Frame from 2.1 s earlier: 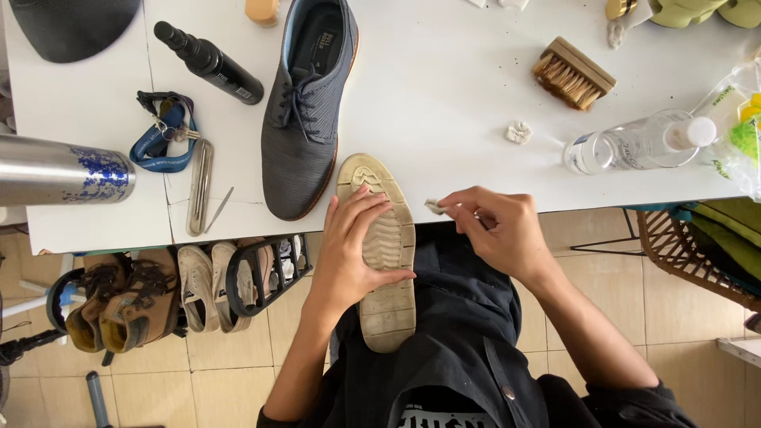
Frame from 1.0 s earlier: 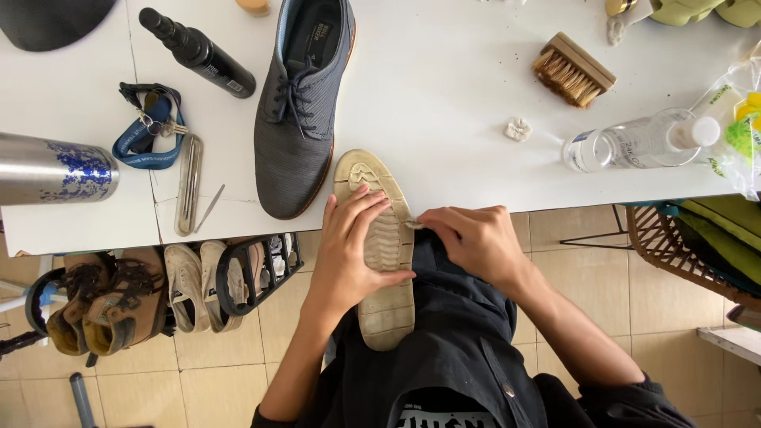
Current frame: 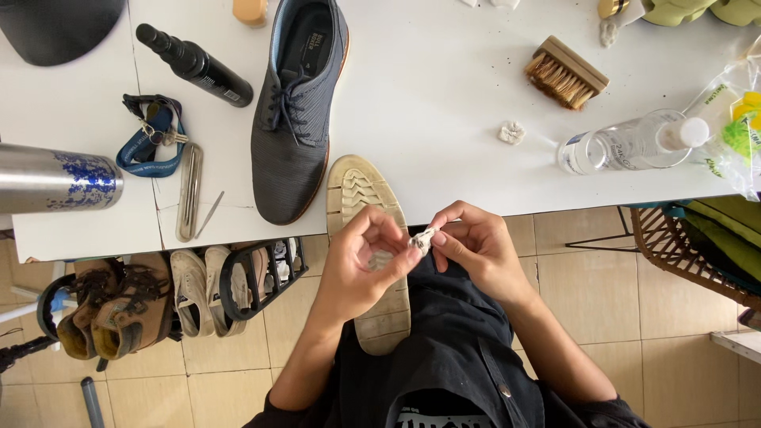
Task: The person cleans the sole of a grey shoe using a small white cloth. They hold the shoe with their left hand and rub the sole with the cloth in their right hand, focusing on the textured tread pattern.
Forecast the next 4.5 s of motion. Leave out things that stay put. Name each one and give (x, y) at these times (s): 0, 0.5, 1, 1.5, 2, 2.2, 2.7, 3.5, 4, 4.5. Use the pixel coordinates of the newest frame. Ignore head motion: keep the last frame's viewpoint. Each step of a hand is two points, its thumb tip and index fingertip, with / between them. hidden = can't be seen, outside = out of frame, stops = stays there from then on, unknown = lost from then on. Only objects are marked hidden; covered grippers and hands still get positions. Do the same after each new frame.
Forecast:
small white cloth: (421, 240) (414, 235) (407, 231) (403, 231) (400, 256) (403, 246) (409, 225) stops
thin metal pick: (443, 217) (435, 226) (422, 242) hidden hidden hidden hidden hidden hidden hidden
left hand: (422, 258)/(405, 240) (419, 243)/(413, 231) (416, 248)/(410, 228) (400, 241)/(404, 229) (402, 251)/(406, 244) (405, 249)/(405, 240) (395, 266)/(386, 262) stops
right hand: (433, 235)/(428, 232) (422, 240)/(424, 235) (404, 249)/(406, 237) (421, 229)/(411, 233) (404, 251)/(393, 239) (412, 243)/(399, 244) (427, 222)/(415, 227) (437, 230)/(410, 229) (430, 234)/(402, 230) (436, 221)/(418, 225)

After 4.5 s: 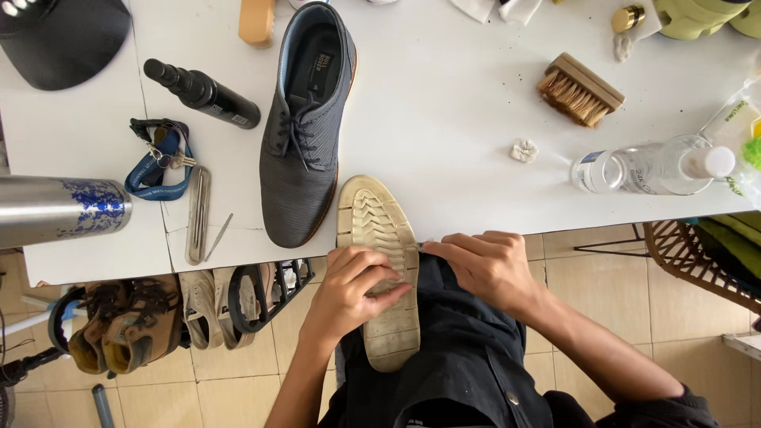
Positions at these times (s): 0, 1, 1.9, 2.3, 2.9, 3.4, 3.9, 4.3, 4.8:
small white cloth: (421, 246) (418, 266) (416, 280) (426, 259) (428, 244) (426, 240) (431, 240) (419, 243) (422, 245)
left hand: (406, 284)/(395, 281) (410, 281)/(398, 279) (394, 299)/(381, 295) (376, 280)/(386, 269) (398, 286)/(395, 277) (408, 296)/(396, 276) stops
right hand: (448, 245)/(429, 249) (440, 281)/(414, 273) (420, 281)/(416, 275) (429, 261)/(422, 263) (450, 243)/(438, 245) (453, 253)/(436, 253) (457, 242)/(440, 245) (441, 246)/(423, 250) (438, 244)/(423, 250)

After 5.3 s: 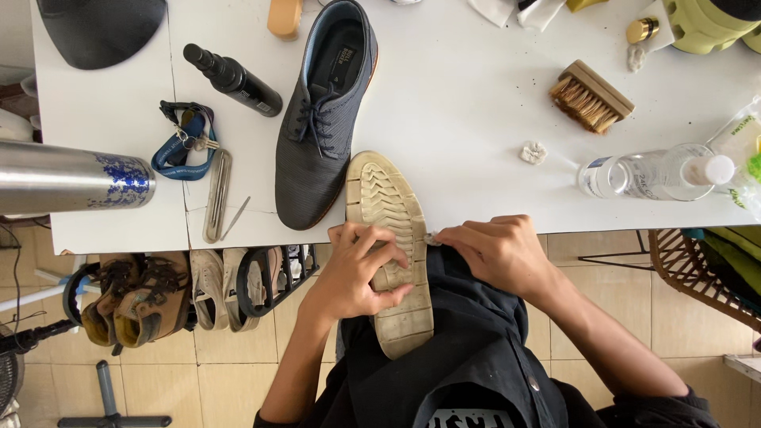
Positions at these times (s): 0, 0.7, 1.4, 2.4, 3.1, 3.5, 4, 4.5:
small white cloth: (433, 239) (433, 240) (440, 239) (438, 244) (443, 242) (427, 243) (443, 258) (439, 249)
left hand: (409, 289)/(402, 266) (406, 288)/(401, 268) (408, 288)/(402, 269) (409, 287)/(402, 268) (411, 287)/(404, 270) (412, 288)/(405, 269) (451, 271)/(439, 265) (438, 249)/(437, 244)
right hand: (448, 237)/(441, 241) (448, 237)/(442, 240) (457, 235)/(445, 236) (451, 236)/(447, 240) (454, 234)/(455, 242) (435, 239)/(438, 247) (452, 250)/(445, 261) (457, 248)/(449, 241)

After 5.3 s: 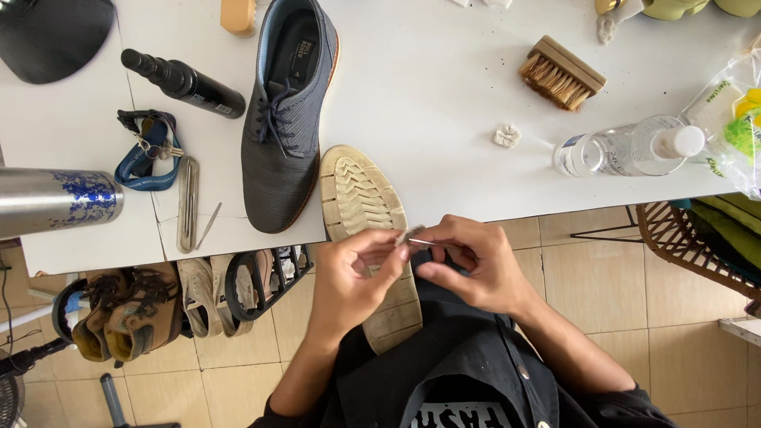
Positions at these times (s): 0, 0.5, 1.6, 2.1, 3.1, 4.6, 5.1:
left hand: (410, 249)/(410, 237) (395, 256)/(404, 242) (399, 292)/(379, 289) (395, 285)/(377, 285) (396, 288)/(377, 287) stops
right hand: (414, 268)/(414, 241) (422, 239)/(414, 241) (423, 256)/(407, 257) (429, 260)/(405, 256) (418, 245)/(405, 245) (425, 245)/(413, 253) (425, 244)/(416, 245)

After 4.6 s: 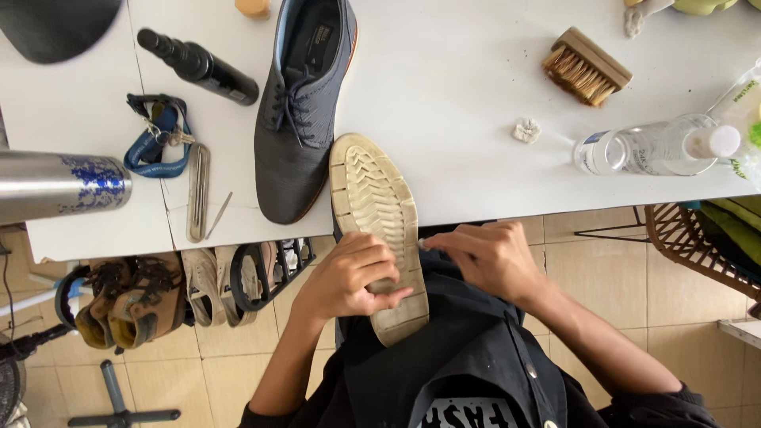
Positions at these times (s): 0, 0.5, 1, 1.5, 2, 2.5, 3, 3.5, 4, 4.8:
small white cloth: (423, 244) (426, 244) (427, 245) (427, 245) (427, 244) (427, 249) (428, 259) (445, 260) (430, 262) (436, 267)
left hand: (409, 285)/(388, 282) (408, 286)/(388, 284) (409, 284)/(388, 284) (414, 288)/(392, 284) (411, 288)/(390, 286) (418, 291)/(394, 287) (422, 303)/(406, 272) (381, 347)/(424, 246) (374, 314)/(419, 250) (390, 335)/(429, 255)
right hand: (441, 240)/(429, 247) (441, 239)/(431, 239) (439, 239)/(432, 239) (435, 246)/(424, 250) (439, 239)/(432, 243) (442, 239)/(429, 245) (427, 255)/(424, 251) (455, 256)/(448, 255) (454, 263)/(435, 265) (466, 269)/(444, 272)

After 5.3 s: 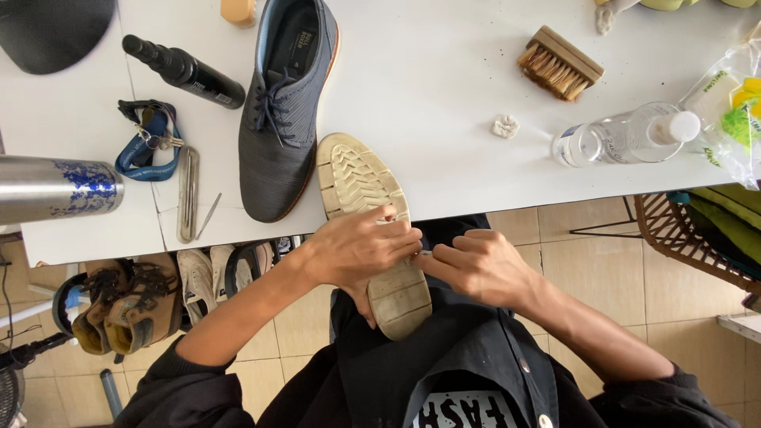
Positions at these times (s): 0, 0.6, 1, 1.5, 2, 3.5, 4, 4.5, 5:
small white cloth: (420, 254) (421, 259) (411, 258) (426, 260) (417, 257) (428, 213) (437, 217) (431, 205) (429, 207)
left hand: (380, 323)/(407, 247) (378, 324)/(402, 249) (382, 323)/(409, 246) (379, 326)/(399, 250) (380, 323)/(399, 249) (430, 218)/(434, 210) (431, 220)/(433, 217) (432, 214)/(434, 213) (429, 221)/(430, 220)
right hand: (434, 260)/(425, 265) (435, 252)/(425, 257) (435, 257)/(415, 263) (434, 253)/(427, 259) (431, 249)/(440, 259) (435, 220)/(436, 213) (456, 200)/(450, 208) (440, 206)/(437, 201) (436, 206)/(434, 200)

